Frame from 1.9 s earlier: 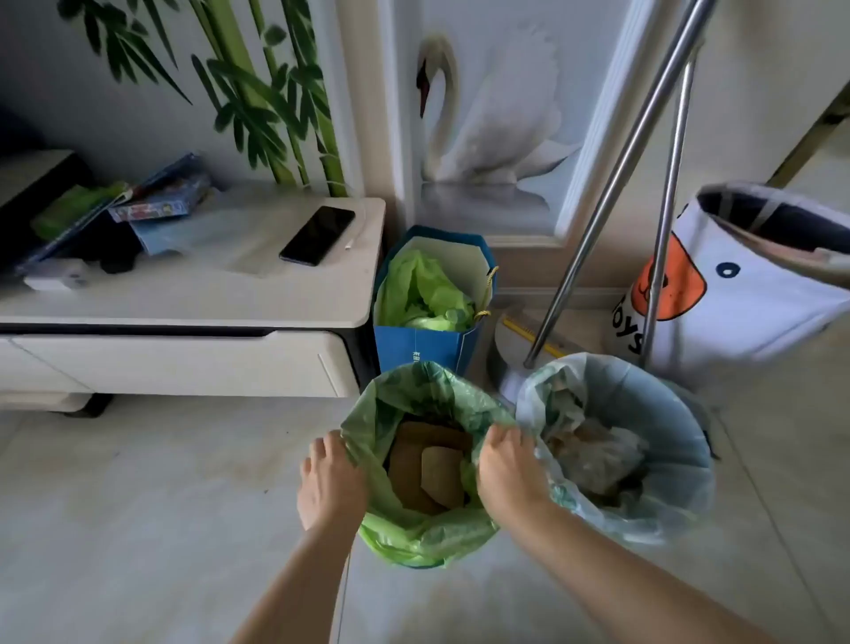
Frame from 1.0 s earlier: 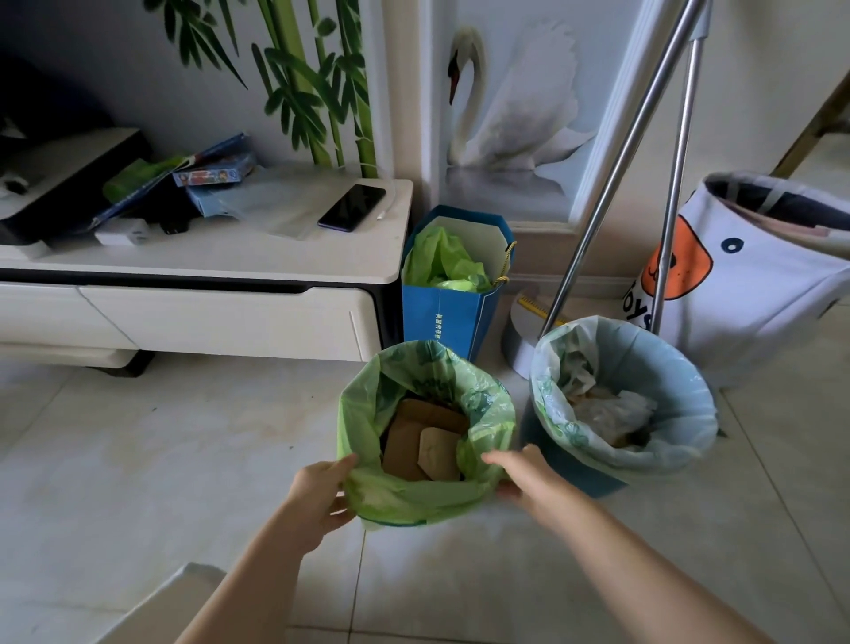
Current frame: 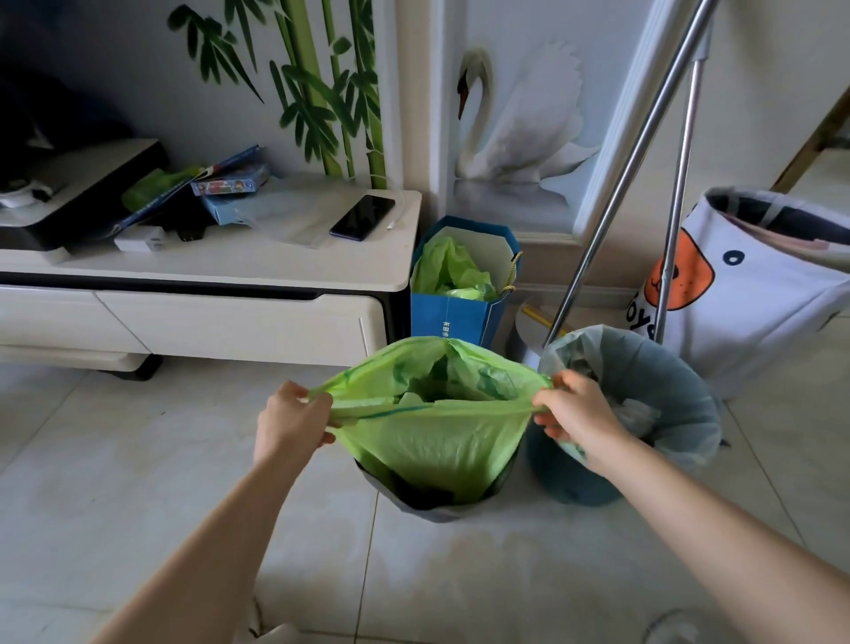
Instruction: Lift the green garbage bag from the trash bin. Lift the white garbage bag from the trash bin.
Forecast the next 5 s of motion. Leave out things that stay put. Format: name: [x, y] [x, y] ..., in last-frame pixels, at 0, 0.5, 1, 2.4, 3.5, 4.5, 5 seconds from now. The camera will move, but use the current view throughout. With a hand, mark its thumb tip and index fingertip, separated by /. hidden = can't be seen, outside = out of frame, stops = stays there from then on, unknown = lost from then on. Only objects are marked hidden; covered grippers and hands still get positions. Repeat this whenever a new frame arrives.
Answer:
green garbage bag: [436, 418] [444, 432] [441, 412] [492, 637] [435, 572] [488, 551] [488, 551]
white garbage bag with green print: [637, 398] [637, 398] [637, 398] [637, 398] [637, 398] [609, 401] [598, 404]
left hand: [318, 402]/[317, 403] [359, 422]/[349, 407] [338, 342]/[341, 347] [127, 499]/[123, 504] [260, 508]/[259, 496] [504, 421]/[507, 409] [556, 399]/[542, 404]
right hand: [537, 399]/[535, 388] [554, 418]/[559, 394] [545, 355]/[534, 359] [849, 462]/[826, 435] [606, 519]/[596, 514] [696, 447]/[688, 449] [709, 456]/[711, 452]

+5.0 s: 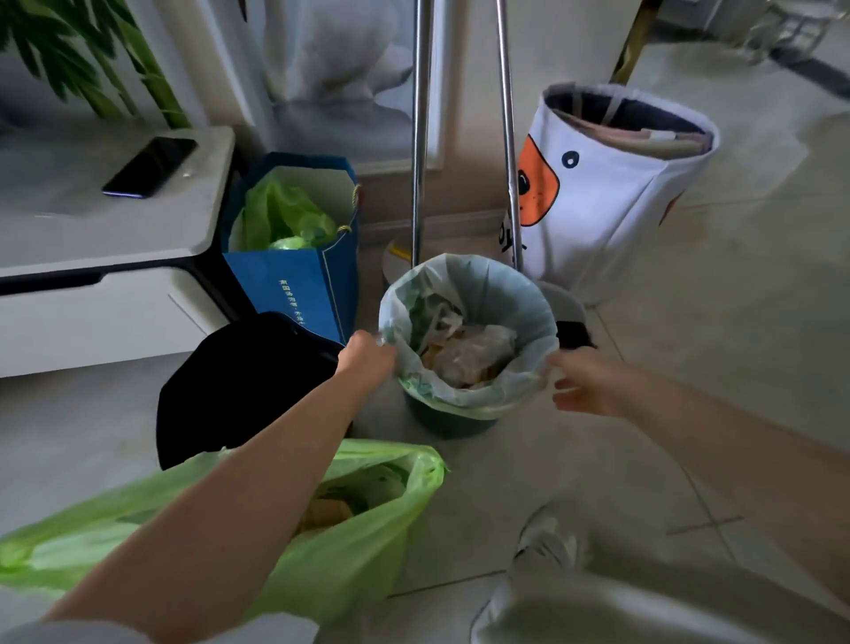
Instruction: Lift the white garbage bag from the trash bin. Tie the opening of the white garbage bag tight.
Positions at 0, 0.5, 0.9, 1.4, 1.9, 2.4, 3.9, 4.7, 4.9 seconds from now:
white garbage bag with green print: [467, 335] [477, 327] [468, 321] [459, 333] [460, 316] [462, 249] [455, 469] [451, 492] [444, 491]
left hand: [389, 343]/[384, 351] [406, 326]/[398, 334] [365, 266]/[371, 269] [385, 294]/[374, 260] [391, 227]/[392, 246] [326, 27]/[339, 51] [273, 469]/[276, 473] [447, 628]/[446, 581] [427, 597]/[449, 545]
right hand: [544, 368]/[551, 363] [553, 329]/[556, 328] [583, 306]/[578, 285] [559, 347]/[560, 362] [568, 296]/[565, 278] [654, 124]/[641, 104] [723, 533]/[686, 512] [526, 492]/[528, 458] [484, 448]/[504, 427]

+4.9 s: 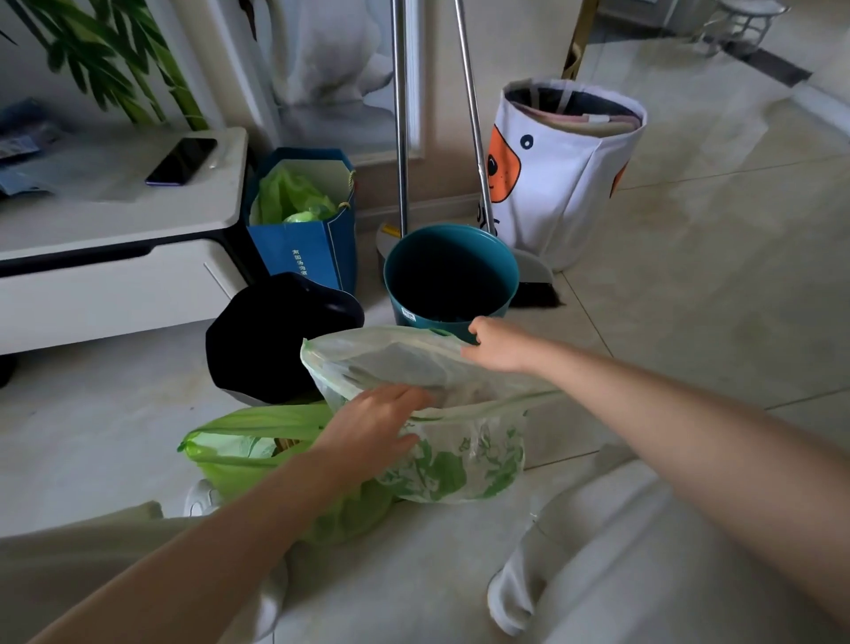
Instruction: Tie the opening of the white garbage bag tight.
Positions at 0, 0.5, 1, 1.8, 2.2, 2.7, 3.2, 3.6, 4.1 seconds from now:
white garbage bag with green print: [438, 425] [431, 419] [434, 421] [467, 446] [464, 448] [479, 447] [481, 437] [477, 445] [495, 453]
left hand: [420, 434]/[433, 400] [413, 410]/[412, 408] [408, 375]/[404, 377] [461, 277]/[466, 276] [467, 256]/[473, 253] [508, 367]/[475, 318] [480, 344]/[468, 372] [482, 370]/[467, 357] [502, 377]/[496, 361]
right hand: [459, 347]/[475, 338] [431, 349]/[443, 361] [465, 343]/[467, 348] [493, 267]/[484, 268] [470, 285]/[471, 291] [459, 273]/[458, 280] [501, 222]/[498, 231] [502, 241]/[490, 232] [498, 241]/[482, 232]

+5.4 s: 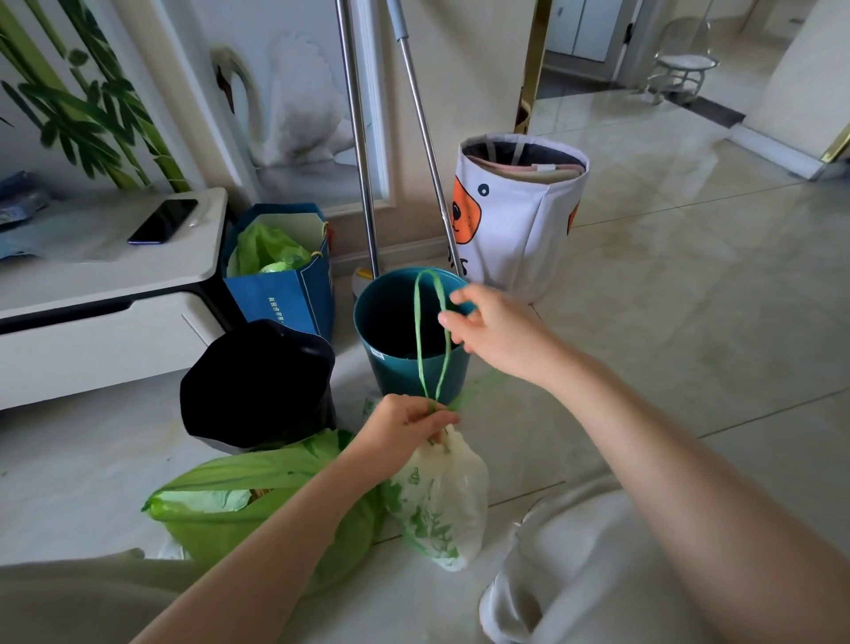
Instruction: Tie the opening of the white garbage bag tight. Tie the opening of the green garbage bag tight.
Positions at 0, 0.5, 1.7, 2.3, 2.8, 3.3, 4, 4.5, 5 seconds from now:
white garbage bag with green print: [438, 494] [426, 486] [427, 490] [430, 487] [432, 487] [426, 480] [424, 483] [397, 478] [397, 478]
left hand: [453, 412]/[461, 422] [416, 400]/[427, 405] [408, 405]/[404, 404] [412, 407]/[408, 403] [418, 406]/[413, 405] [364, 404]/[369, 402] [347, 462]/[344, 462] [254, 477]/[249, 469] [227, 574]/[247, 554]
right hand: [439, 314]/[447, 304] [448, 401]/[444, 428] [423, 399]/[422, 410] [418, 385]/[433, 393] [441, 359]/[470, 372] [489, 317]/[503, 329] [506, 360]/[519, 368] [387, 371]/[381, 369] [287, 467]/[299, 456]

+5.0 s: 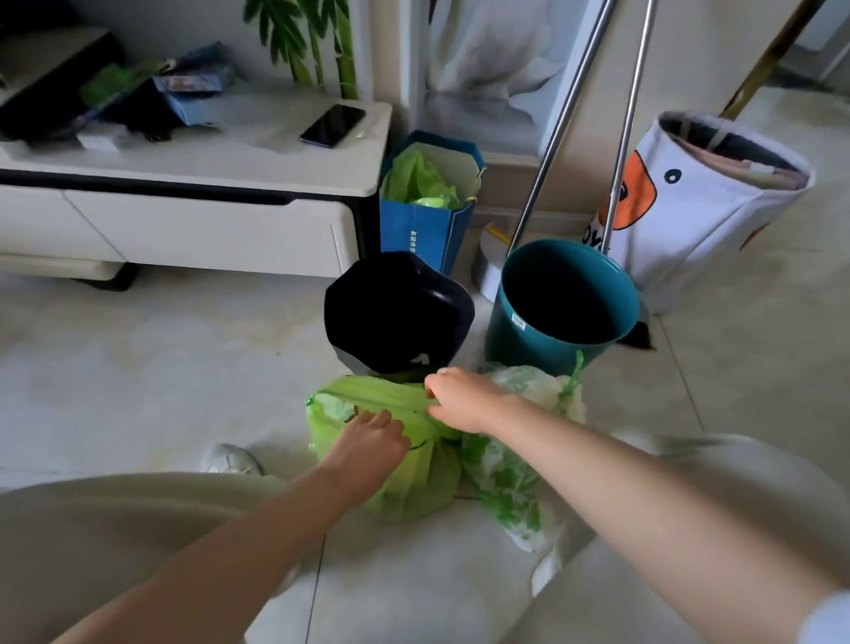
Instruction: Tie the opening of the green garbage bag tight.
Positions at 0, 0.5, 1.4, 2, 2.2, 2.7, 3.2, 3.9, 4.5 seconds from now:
green garbage bag: [396, 458] [383, 443] [372, 457] [414, 515] [414, 499] [408, 488] [406, 503] [471, 499] [514, 512]
left hand: [353, 484]/[374, 473] [361, 462]/[371, 458] [333, 417]/[360, 426] [364, 437]/[356, 427] [367, 417]/[368, 419] [378, 343]/[382, 350] [397, 325]/[407, 327] [503, 427]/[471, 343] [470, 432]/[469, 381]
right hand: [428, 407]/[436, 399] [394, 416]/[409, 389] [405, 379]/[402, 379] [437, 393]/[435, 385] [459, 375]/[457, 379] [436, 290]/[440, 293] [398, 338]/[409, 324] [420, 307]/[423, 299] [476, 284]/[472, 284]

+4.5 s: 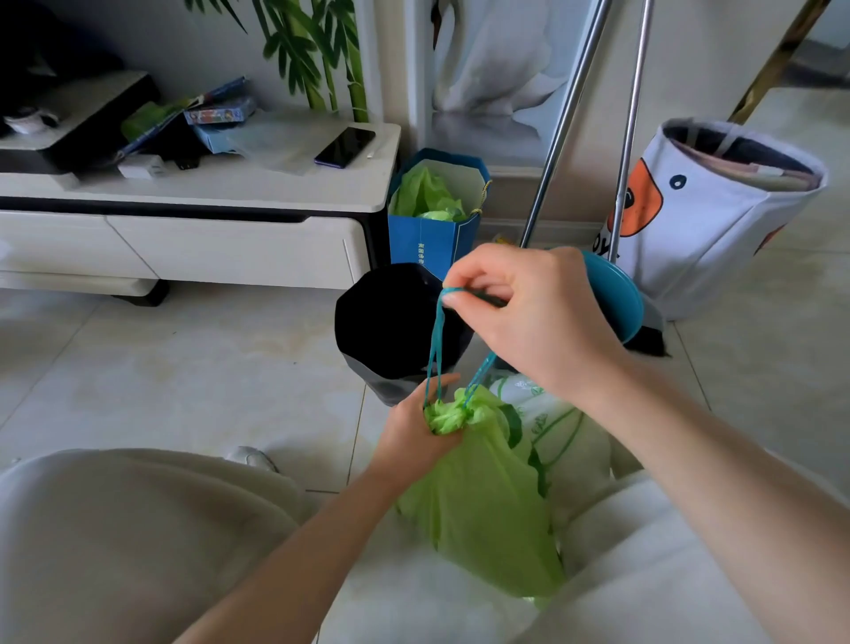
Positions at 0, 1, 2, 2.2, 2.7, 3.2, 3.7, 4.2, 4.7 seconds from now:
green garbage bag: [481, 494] [479, 513] [446, 490] [423, 493] [386, 537] [434, 524] [435, 539] [418, 544] [413, 547]
left hand: [465, 432]/[464, 384] [482, 403]/[474, 429] [402, 382]/[408, 381] [390, 362]/[393, 376] [432, 432]/[414, 449] [428, 415]/[434, 420] [427, 430]/[439, 432] [409, 435]/[409, 427] [407, 432]/[402, 425]
right hand: [451, 289]/[448, 288] [457, 296]/[486, 326] [488, 280]/[476, 263] [515, 271]/[502, 256] [462, 280]/[462, 259] [441, 404]/[442, 404] [441, 433]/[424, 427] [414, 440]/[409, 436] [414, 435]/[410, 429]

